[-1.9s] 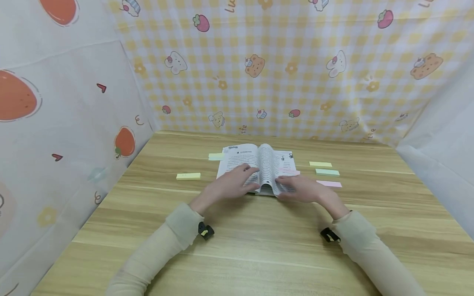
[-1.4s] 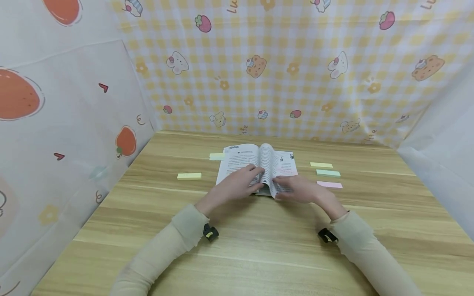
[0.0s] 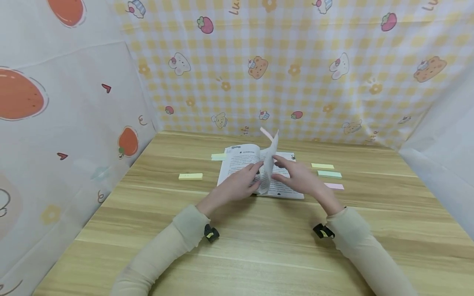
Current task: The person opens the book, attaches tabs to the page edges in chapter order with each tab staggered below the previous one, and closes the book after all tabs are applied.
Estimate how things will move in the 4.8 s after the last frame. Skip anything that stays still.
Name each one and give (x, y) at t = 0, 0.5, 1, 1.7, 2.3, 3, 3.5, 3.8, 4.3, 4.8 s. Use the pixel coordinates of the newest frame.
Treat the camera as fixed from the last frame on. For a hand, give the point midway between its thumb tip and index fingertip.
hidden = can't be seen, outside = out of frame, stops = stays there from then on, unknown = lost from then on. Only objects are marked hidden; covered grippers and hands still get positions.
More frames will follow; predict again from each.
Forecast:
left hand: (260, 172) (256, 162) (249, 150) (232, 159) (228, 174) (238, 178) unknown
right hand: (270, 166) (261, 168) (254, 172) (247, 180) (247, 185) (246, 187) (248, 181) (251, 171) (252, 156) (252, 156)

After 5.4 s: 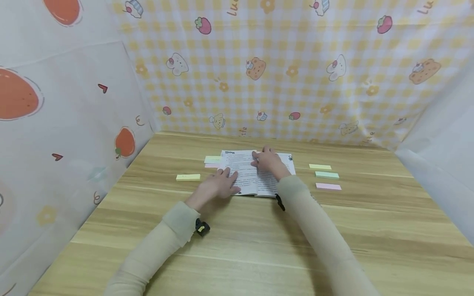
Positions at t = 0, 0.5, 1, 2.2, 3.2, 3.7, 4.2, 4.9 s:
right hand: (249, 158) (249, 161) (249, 166) (249, 178) (249, 183) (250, 186) (249, 184) (257, 183)

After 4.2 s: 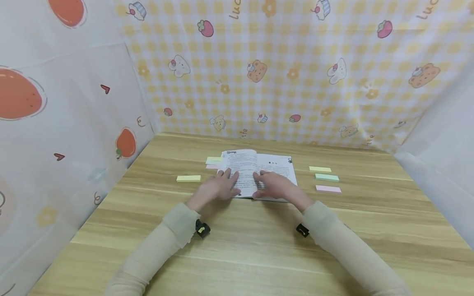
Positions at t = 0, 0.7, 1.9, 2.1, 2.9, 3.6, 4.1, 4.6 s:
right hand: (250, 186) (258, 185) (284, 189) (287, 191) stops

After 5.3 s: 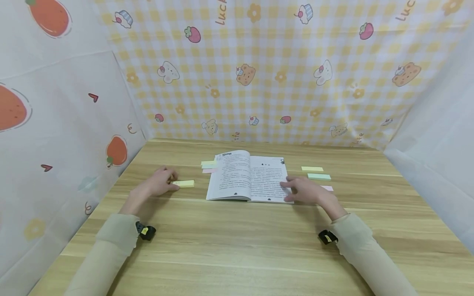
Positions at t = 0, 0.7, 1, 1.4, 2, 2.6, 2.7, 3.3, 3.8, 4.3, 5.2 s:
yellow sticky tab pad: (182, 183) (183, 182) (184, 180) (190, 173) (200, 166) (213, 165) (216, 164) (232, 164) (243, 166) (250, 168) (254, 169)
left hand: (175, 184) (174, 186) (174, 184) (179, 177) (190, 170) (204, 169) (206, 169) (222, 169) (234, 170) (243, 171) (248, 173)
right hand: (280, 193) (280, 192) (280, 192) (280, 191) (280, 185) (281, 172) (281, 171) (273, 166) (264, 165) (259, 166) (258, 169)

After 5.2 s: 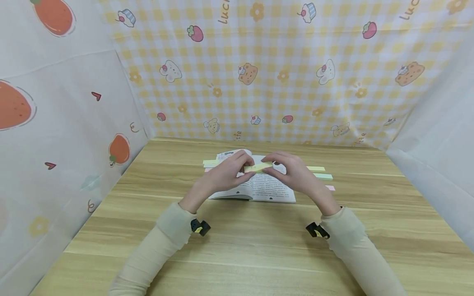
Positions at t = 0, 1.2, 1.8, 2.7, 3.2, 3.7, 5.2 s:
yellow sticky tab pad: (258, 168) (261, 172) (269, 172) (286, 173) (299, 179) (314, 185) (327, 198)
single yellow sticky tab: hidden (264, 162) (279, 156) (303, 151) (318, 154) (324, 156) (326, 155)
left hand: (251, 172) (252, 175) (261, 175) (277, 176) (291, 181) (307, 186) (319, 197)
right hand: (261, 168) (268, 162) (282, 157) (308, 152) (322, 156) (329, 157) (331, 156)

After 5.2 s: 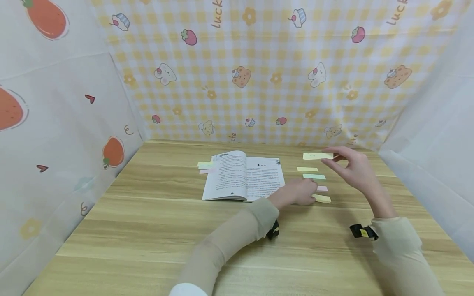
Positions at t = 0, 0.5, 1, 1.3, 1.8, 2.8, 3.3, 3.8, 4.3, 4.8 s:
single yellow sticky tab: (318, 155) (316, 157) (315, 155) (314, 153) (306, 154) (292, 163) (289, 170) (290, 173) (289, 176) (290, 177)
left hand: (312, 198) (310, 199) (311, 195) (305, 185) (290, 176) (267, 169) (268, 173) (270, 177) (272, 178) (276, 183)
right hand: (323, 157) (321, 157) (321, 156) (318, 153) (309, 154) (294, 164) (291, 171) (291, 174) stops

